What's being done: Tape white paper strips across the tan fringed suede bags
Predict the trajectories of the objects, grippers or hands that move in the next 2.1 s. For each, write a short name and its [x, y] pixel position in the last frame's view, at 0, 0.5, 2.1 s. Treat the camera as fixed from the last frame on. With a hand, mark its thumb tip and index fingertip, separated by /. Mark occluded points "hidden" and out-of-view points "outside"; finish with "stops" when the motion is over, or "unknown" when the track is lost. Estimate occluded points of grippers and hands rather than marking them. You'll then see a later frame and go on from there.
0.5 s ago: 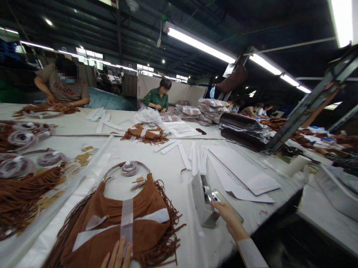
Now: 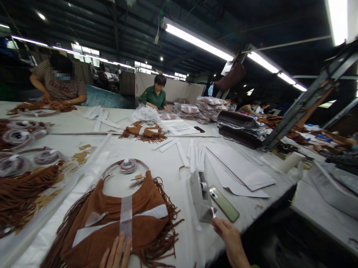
piece of clear tape: [213, 212] [204, 225] [120, 202]
right hand: [215, 217]/[213, 223] [206, 230]/[207, 233] [118, 200]/[124, 202]

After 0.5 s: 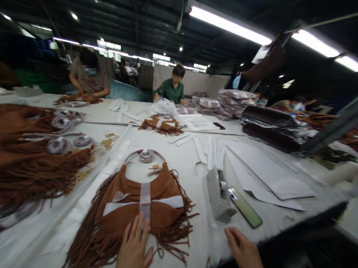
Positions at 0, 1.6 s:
piece of clear tape: [224, 228] [141, 189]
right hand: [226, 233]/[226, 237] [139, 187]/[144, 190]

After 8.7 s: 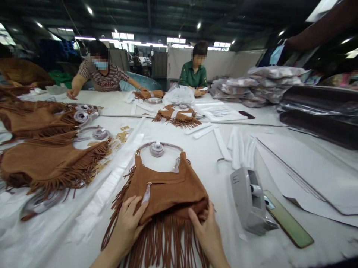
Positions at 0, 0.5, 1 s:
tan fringed suede bag: [165, 195] [163, 192] [165, 188]
left hand: [143, 216]/[148, 200] [141, 209]/[144, 200] [145, 201]/[144, 199]
right hand: [194, 206]/[208, 196] [190, 210]/[193, 194] unknown

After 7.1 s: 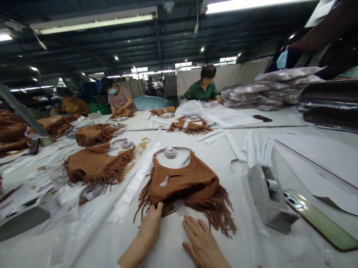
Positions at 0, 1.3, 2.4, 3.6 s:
tan fringed suede bag: [180, 184] [180, 184] hidden [182, 191]
white paper strip: [182, 211] [186, 211] [186, 206] [186, 206]
left hand: [154, 214]/[161, 209] [164, 208]/[168, 206] unknown

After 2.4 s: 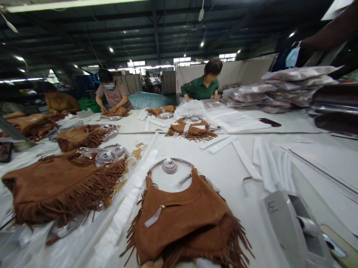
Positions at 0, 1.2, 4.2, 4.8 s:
tan fringed suede bag: hidden [182, 220] [174, 226] [174, 221]

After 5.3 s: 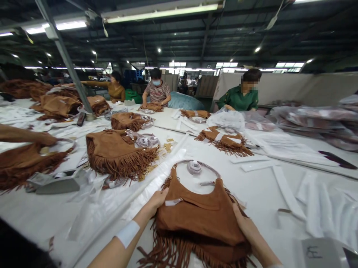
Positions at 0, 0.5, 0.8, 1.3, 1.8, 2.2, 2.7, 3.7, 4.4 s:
right hand: [230, 204]/[229, 216] [229, 207]/[232, 217] [236, 214]/[239, 219] [232, 211]/[234, 218] [206, 234]/[207, 224] [207, 224]/[207, 226] [200, 215]/[204, 228] [220, 224]/[222, 237] [240, 228]/[238, 240]

